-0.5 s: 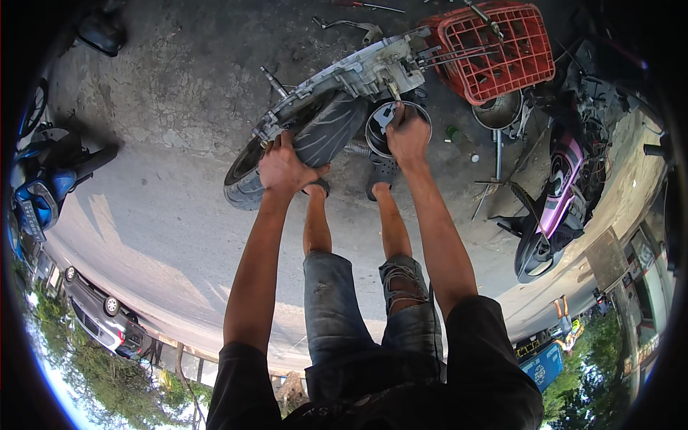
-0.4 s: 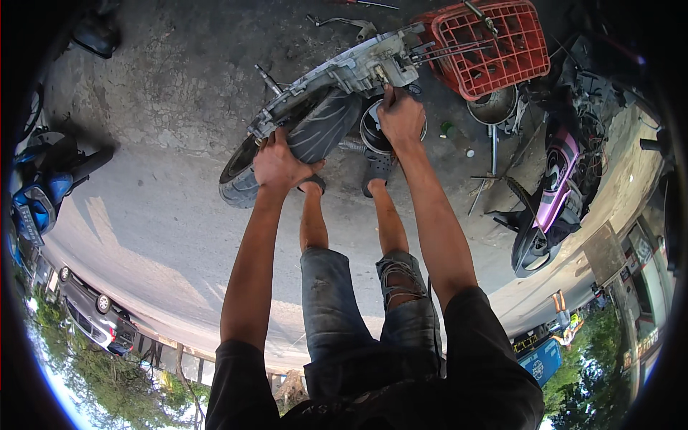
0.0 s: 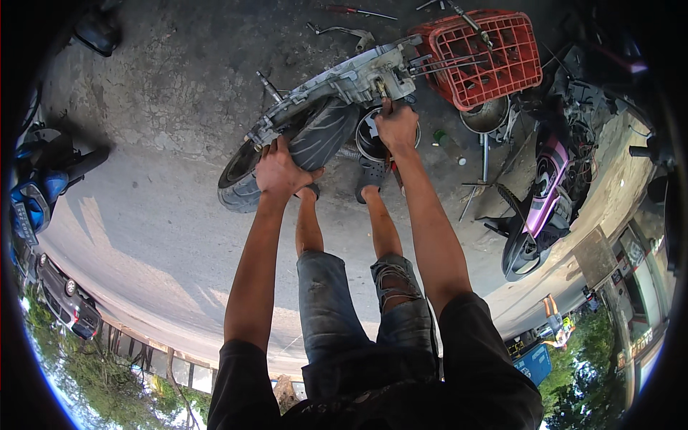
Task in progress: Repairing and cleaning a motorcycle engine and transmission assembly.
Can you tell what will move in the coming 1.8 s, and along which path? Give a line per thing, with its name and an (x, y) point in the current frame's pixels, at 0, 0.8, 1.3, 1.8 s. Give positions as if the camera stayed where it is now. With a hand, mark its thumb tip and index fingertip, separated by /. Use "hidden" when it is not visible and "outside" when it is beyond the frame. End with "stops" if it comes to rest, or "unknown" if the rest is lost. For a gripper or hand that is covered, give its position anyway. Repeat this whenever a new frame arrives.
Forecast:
small cleaning brush: (384, 95) (366, 106) (354, 115) (303, 103)
left hand: (321, 170)/(289, 142) (331, 168)/(299, 135) (335, 167)/(304, 134) (324, 200)/(298, 181)
right hand: (392, 105)/(392, 113) (305, 112)/(310, 104) (368, 129)/(376, 128) (314, 116)/(327, 113)

